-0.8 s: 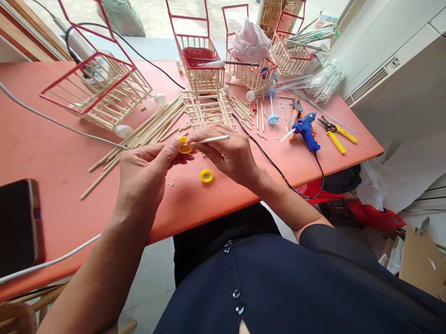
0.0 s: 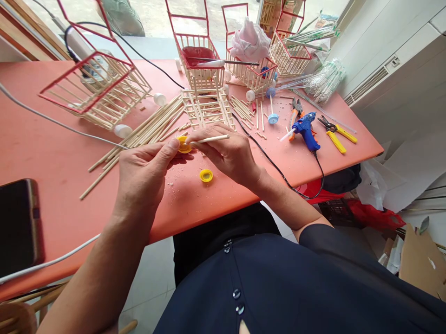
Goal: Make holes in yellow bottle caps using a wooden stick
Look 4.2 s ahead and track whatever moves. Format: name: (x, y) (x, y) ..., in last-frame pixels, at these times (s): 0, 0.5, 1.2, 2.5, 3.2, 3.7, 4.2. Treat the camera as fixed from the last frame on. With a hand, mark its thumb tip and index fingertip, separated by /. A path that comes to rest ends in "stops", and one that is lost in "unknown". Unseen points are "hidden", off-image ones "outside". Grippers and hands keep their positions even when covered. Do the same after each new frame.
yellow bottle cap: (184, 145) (184, 145) (184, 145) (178, 138) (160, 129) stops
thin wooden stick: (208, 140) (208, 139) (207, 139) (205, 143) (188, 145) stops
left hand: (183, 140)/(187, 144) (183, 139)/(187, 144) (183, 140)/(188, 145) (182, 138)/(180, 132) (173, 138)/(153, 116) (166, 138)/(152, 122) (158, 140)/(152, 124)
right hand: (194, 144)/(183, 139) (194, 144)/(183, 139) (194, 144)/(184, 140) (188, 141)/(177, 136) (189, 154)/(193, 166) (184, 155)/(186, 165) (184, 155)/(187, 166)

